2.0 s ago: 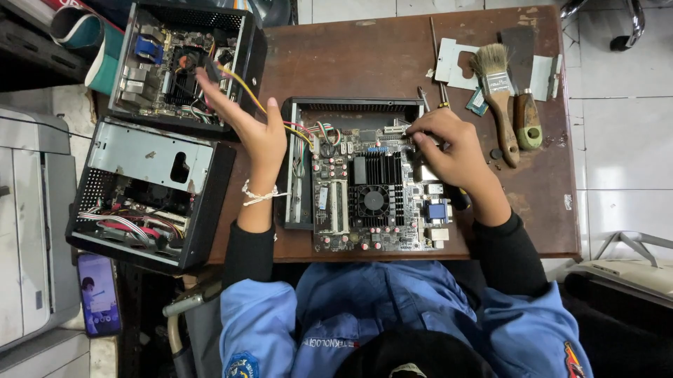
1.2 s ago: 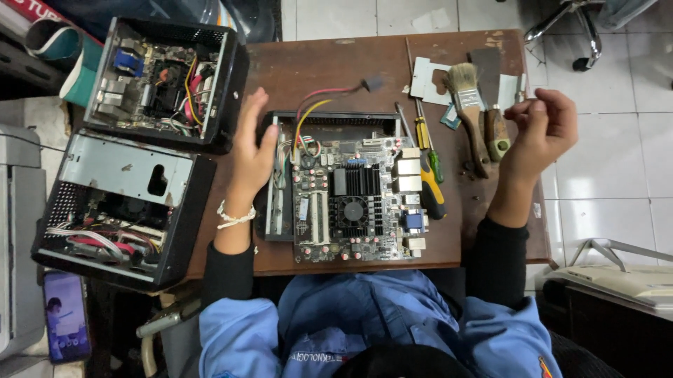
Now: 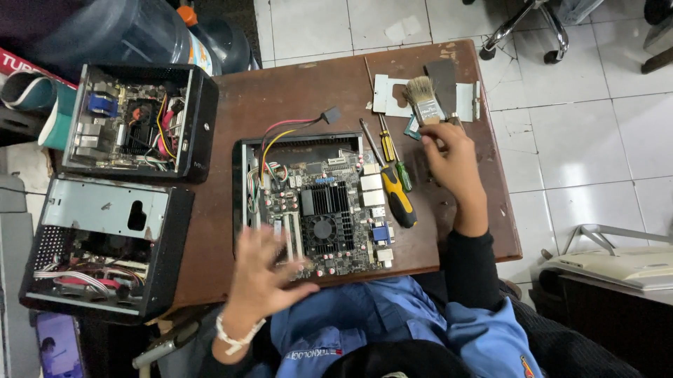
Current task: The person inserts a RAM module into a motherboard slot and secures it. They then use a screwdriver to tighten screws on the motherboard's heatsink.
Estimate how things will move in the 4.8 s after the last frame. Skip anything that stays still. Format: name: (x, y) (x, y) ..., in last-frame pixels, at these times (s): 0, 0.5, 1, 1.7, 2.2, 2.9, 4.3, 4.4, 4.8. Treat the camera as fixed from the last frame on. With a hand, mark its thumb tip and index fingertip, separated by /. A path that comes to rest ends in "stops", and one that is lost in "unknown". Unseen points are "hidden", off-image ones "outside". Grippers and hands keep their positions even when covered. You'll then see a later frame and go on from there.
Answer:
blue RAM module: (413, 128) (413, 128) hidden hidden (418, 117) (415, 183) (249, 197) (256, 198) (270, 184)
wooden-handled paintbrush: (430, 118) (430, 118) (421, 117) (436, 121) (443, 123) (423, 132) stops
left hand: (319, 288)/(305, 258) (308, 229)/(320, 210) (261, 220)/(249, 193) (244, 175)/(254, 173) (241, 178)/(250, 175) (237, 232)/(254, 228) (256, 221)/(245, 199) (263, 217)/(253, 189) (285, 197)/(261, 179)
right hand: (427, 140)/(420, 135) (428, 132)/(427, 122) (407, 146)/(409, 131) (416, 141)/(417, 131) (417, 144)/(419, 126) (438, 168)/(422, 172) (273, 188)/(252, 149) (287, 188)/(269, 155) (292, 189)/(282, 174)

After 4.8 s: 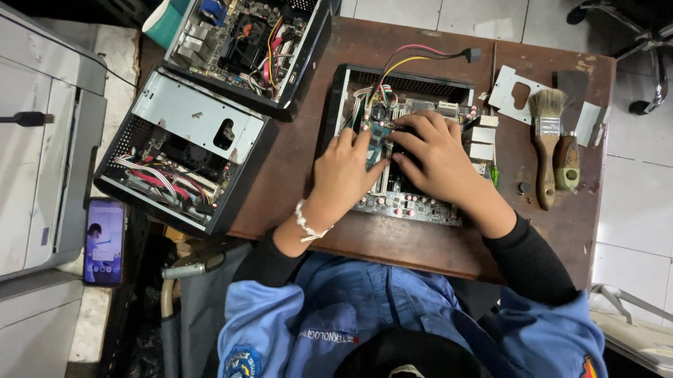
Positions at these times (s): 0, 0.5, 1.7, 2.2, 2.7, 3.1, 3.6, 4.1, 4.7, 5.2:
blue RAM module: (375, 145) (354, 163) (360, 163) (356, 165) (361, 164) (364, 164) (363, 163) (360, 158) (364, 164) (368, 165)
left hand: (384, 163)/(368, 137) (349, 165)/(345, 134) (353, 162)/(358, 139) (349, 164)/(352, 140) (355, 164)/(357, 141) (363, 167)/(363, 138) (368, 161)/(357, 138) (366, 161)/(358, 134) (373, 162)/(362, 142) (373, 160)/(363, 154)

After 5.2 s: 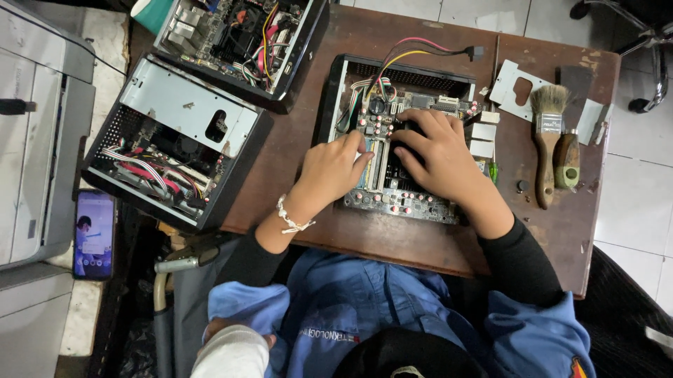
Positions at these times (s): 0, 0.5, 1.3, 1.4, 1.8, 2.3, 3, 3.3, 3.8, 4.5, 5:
blue RAM module: (364, 163) (364, 165) (363, 167) (363, 166) (363, 167) (364, 167) (347, 154) (345, 153) (351, 148) (356, 150) (346, 154)
left hand: (369, 157)/(359, 151) (367, 149)/(360, 148) (370, 153)/(357, 149) (369, 149)/(356, 147) (369, 149)/(360, 148) (372, 150)/(360, 145) (348, 156)/(336, 158) (338, 165)/(338, 152) (343, 169)/(349, 145) (340, 155)/(352, 142) (351, 168)/(350, 145)

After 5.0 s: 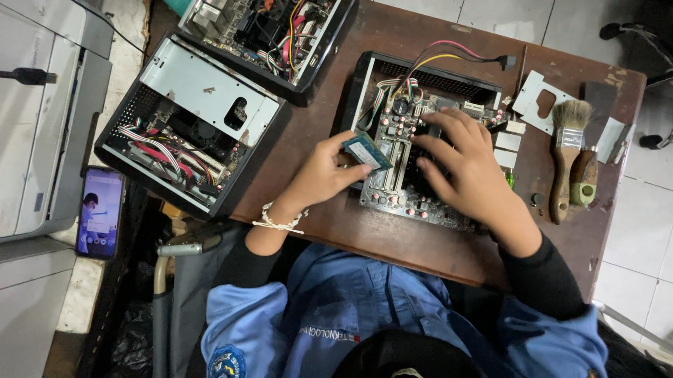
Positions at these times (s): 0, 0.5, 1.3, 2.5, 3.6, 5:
blue RAM module: (367, 153) (373, 153) (378, 161) (390, 164) stops
left hand: (371, 167)/(372, 144) (366, 163)/(366, 156) (373, 167)/(376, 132) (385, 172)/(387, 135) (382, 166)/(387, 131) (381, 168)/(387, 135)
right hand: (418, 159)/(414, 142) (418, 134)/(411, 122) (420, 131)/(411, 124) (416, 136)/(411, 131) (417, 137)/(411, 135) (417, 139)/(414, 136)

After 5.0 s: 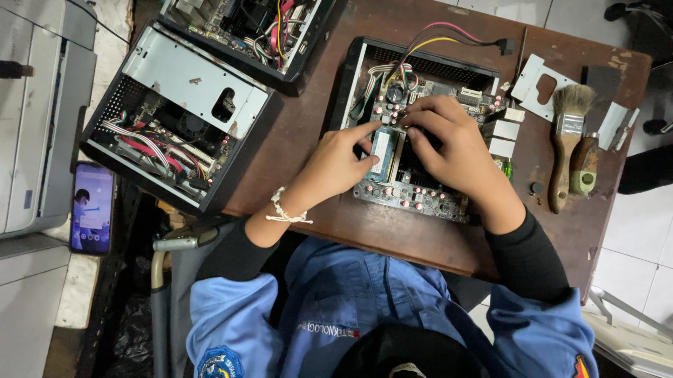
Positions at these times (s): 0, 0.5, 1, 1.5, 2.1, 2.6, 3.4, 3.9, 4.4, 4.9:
blue RAM module: (382, 154) (384, 154) (383, 155) (382, 154) (382, 154) (371, 147) (367, 150) stops
left hand: (374, 159)/(380, 125) (380, 164)/(377, 126) (378, 157)/(373, 154) (378, 157)/(373, 159) (377, 155)/(375, 153) (365, 147)/(364, 143) (360, 148)/(357, 156) stops

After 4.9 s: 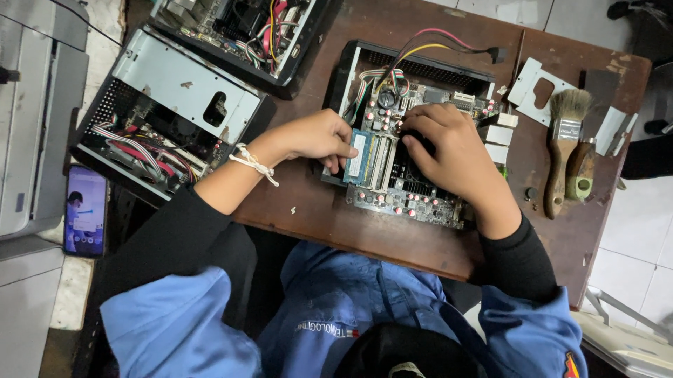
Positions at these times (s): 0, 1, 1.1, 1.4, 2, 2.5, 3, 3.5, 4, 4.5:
blue RAM module: (357, 156) (358, 167) (361, 166) (360, 163) (361, 164) (360, 165) (361, 162) (364, 163) (368, 166) (363, 168)
motherboard with black heatsink: (416, 156) (411, 164) (412, 164) (412, 162) (413, 163) (412, 163) (412, 163) (413, 162) (412, 163) (428, 168)
left hand: (355, 154)/(348, 160) (359, 164)/(350, 175) (358, 164)/(351, 176) (354, 160)/(352, 170) (357, 160)/(350, 170) (359, 164)/(345, 183) (366, 178)/(340, 187) (371, 174)/(346, 168) (371, 176)/(351, 173) (336, 216)/(331, 217)
right hand: (405, 138)/(403, 130) (401, 139)/(397, 134) (402, 139)/(398, 133) (402, 138)/(398, 131) (402, 138)/(399, 134) (403, 139)/(398, 134) (402, 141)/(399, 136) (404, 142)/(401, 136) (404, 140)/(398, 131) (483, 130)/(488, 107)

